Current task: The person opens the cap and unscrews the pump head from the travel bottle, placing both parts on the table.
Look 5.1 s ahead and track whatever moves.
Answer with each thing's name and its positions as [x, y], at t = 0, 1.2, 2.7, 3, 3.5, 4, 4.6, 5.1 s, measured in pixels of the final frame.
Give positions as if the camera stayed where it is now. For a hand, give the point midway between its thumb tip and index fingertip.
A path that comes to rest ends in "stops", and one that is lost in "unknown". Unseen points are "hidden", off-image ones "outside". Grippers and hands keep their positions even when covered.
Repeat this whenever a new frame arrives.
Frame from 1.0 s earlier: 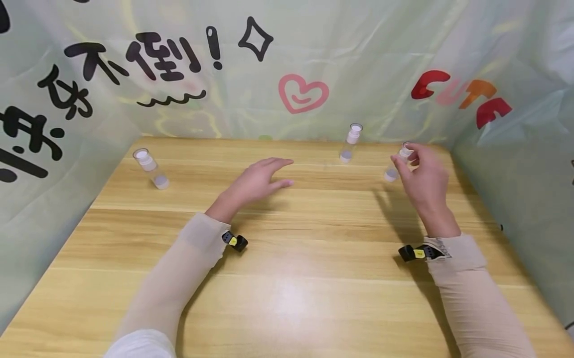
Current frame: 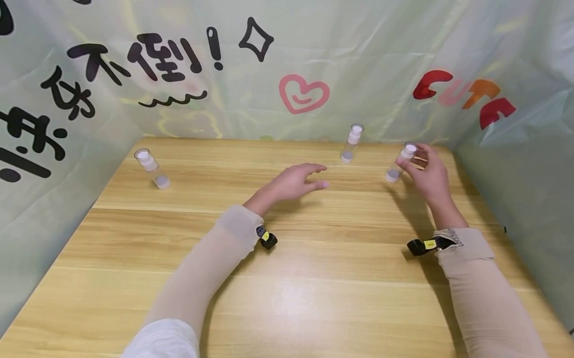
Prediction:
clear travel bottle: [397, 169] [388, 175] [361, 191] [357, 191] [348, 194] [334, 196] [316, 199] [304, 200]
clear plastic cap: [409, 150] [399, 155] [369, 170] [365, 171] [355, 174] [339, 175] [320, 178] [307, 180]
white pump head: [407, 153] [397, 158] [368, 173] [364, 174] [354, 177] [338, 178] [319, 181] [306, 183]
left hand: [333, 175] [352, 177] [371, 187] [367, 187] [358, 191] [343, 194] [326, 196] [314, 198]
right hand: [412, 151] [401, 159] [372, 173] [368, 172] [358, 177] [342, 182] [323, 184] [309, 187]

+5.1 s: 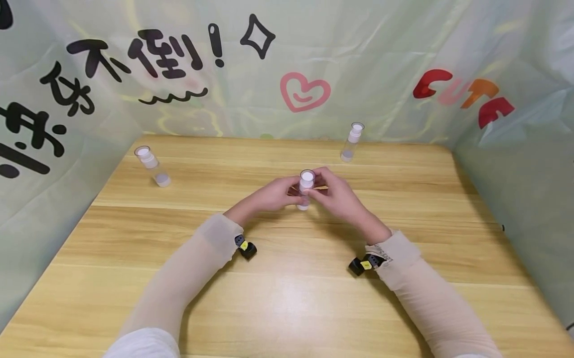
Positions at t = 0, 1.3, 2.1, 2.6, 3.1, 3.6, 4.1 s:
clear travel bottle: [305, 198] [289, 202] [288, 206] [288, 207] [287, 204] [284, 195] [286, 189]
clear plastic cap: [308, 178] [290, 182] [289, 186] [289, 186] [288, 184] [285, 174] [286, 168]
white pump head: [307, 181] [289, 185] [289, 188] [289, 188] [288, 186] [285, 176] [286, 171]
left hand: [315, 196] [300, 197] [299, 201] [298, 203] [298, 200] [294, 189] [296, 184]
right hand: [310, 185] [292, 187] [289, 183] [286, 186] [285, 184] [282, 175] [284, 171]

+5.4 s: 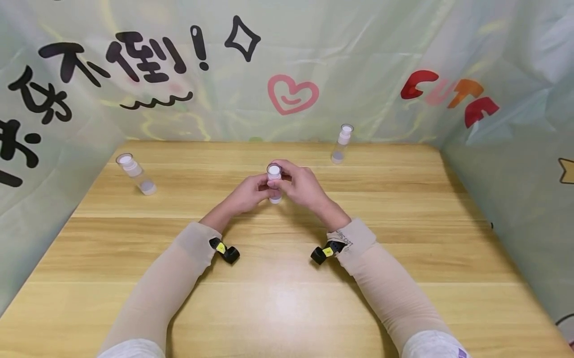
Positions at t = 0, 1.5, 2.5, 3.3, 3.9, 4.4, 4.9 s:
clear plastic cap: [274, 172] [282, 159] [309, 161] [327, 166] [335, 173] [336, 179] [336, 183]
right hand: [274, 174] [279, 160] [307, 161] [325, 166] [333, 174] [336, 180] [337, 183]

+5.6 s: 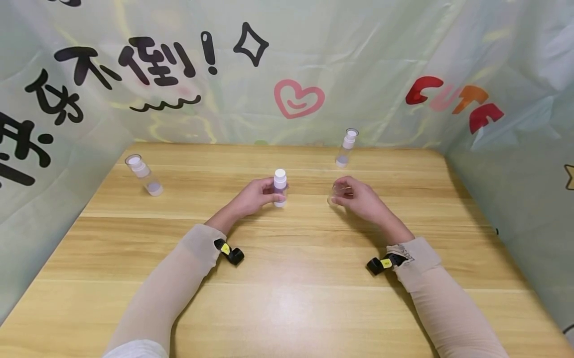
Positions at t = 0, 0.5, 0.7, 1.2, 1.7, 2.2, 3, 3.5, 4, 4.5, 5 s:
right hand: [338, 193] [338, 194] [338, 195] [338, 182] [324, 174] [310, 174] [282, 174] [277, 176] [279, 180] stops

